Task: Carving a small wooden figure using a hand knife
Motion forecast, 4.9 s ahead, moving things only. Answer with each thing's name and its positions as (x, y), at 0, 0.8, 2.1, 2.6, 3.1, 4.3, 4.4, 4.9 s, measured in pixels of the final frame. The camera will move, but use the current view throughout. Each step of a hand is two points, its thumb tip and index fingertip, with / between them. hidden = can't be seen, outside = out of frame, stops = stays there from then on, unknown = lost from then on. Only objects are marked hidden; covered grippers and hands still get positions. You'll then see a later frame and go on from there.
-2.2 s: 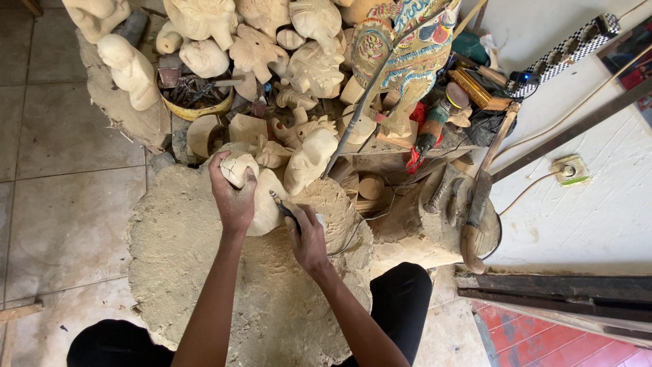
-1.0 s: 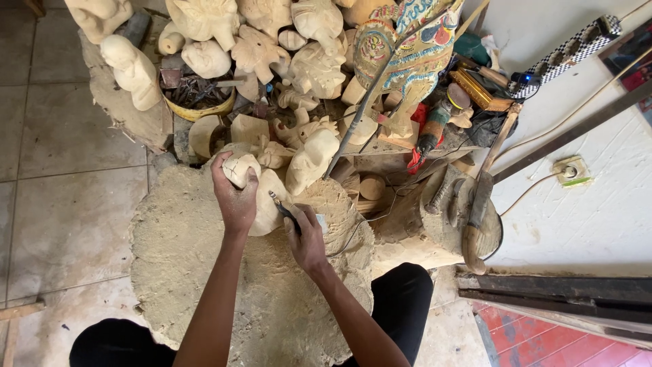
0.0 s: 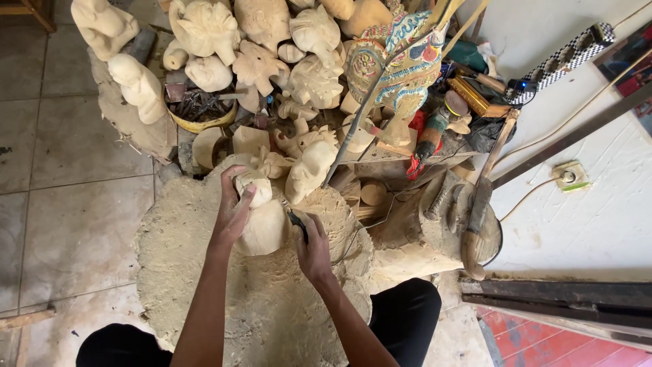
black-handled carving knife: (294, 218) (293, 224) (295, 225) (289, 226) stops
right hand: (294, 224)/(292, 214) (293, 230)/(294, 224) (294, 231)/(294, 222) (292, 232)/(290, 226) stops

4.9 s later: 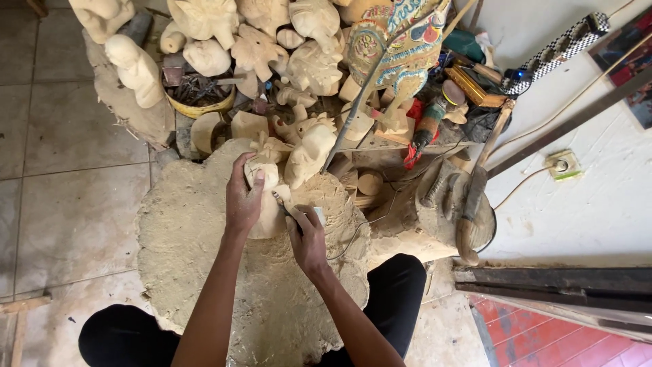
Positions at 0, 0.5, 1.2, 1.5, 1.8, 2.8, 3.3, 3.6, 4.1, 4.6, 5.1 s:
left hand: (261, 172)/(253, 152) (259, 172)/(253, 151) (259, 172)/(253, 151) (259, 172)/(253, 151) (259, 172)/(253, 152) (258, 172)/(252, 152) (258, 170)/(252, 151) (259, 170)/(253, 151) (259, 171)/(253, 151) (260, 173)/(254, 152) (258, 173)/(238, 151)

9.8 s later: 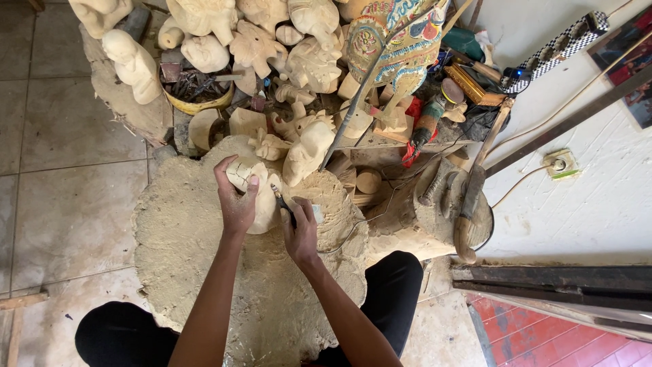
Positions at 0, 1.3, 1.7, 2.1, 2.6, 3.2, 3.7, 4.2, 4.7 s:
left hand: (252, 174)/(231, 153) (253, 176)/(232, 154) (252, 176)/(231, 153) (257, 178)/(236, 155) (261, 180)/(238, 156) (268, 184)/(246, 156) (265, 183)/(247, 159) (258, 179)/(241, 154) (257, 176)/(238, 155)

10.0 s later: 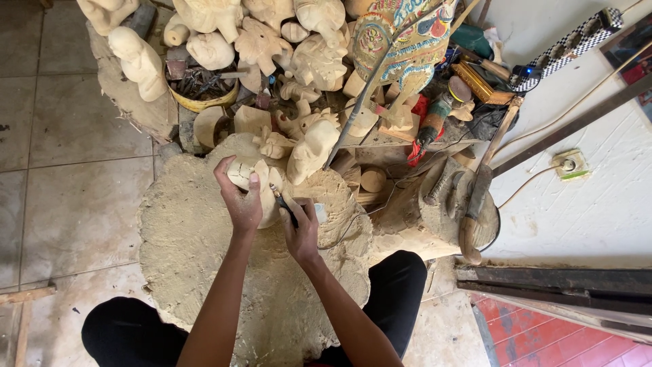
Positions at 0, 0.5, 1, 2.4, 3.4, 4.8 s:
left hand: (251, 173)/(228, 155) (259, 175)/(236, 155) (258, 175)/(235, 157) (241, 169)/(221, 154) (230, 166)/(214, 155) (235, 157)/(229, 146)

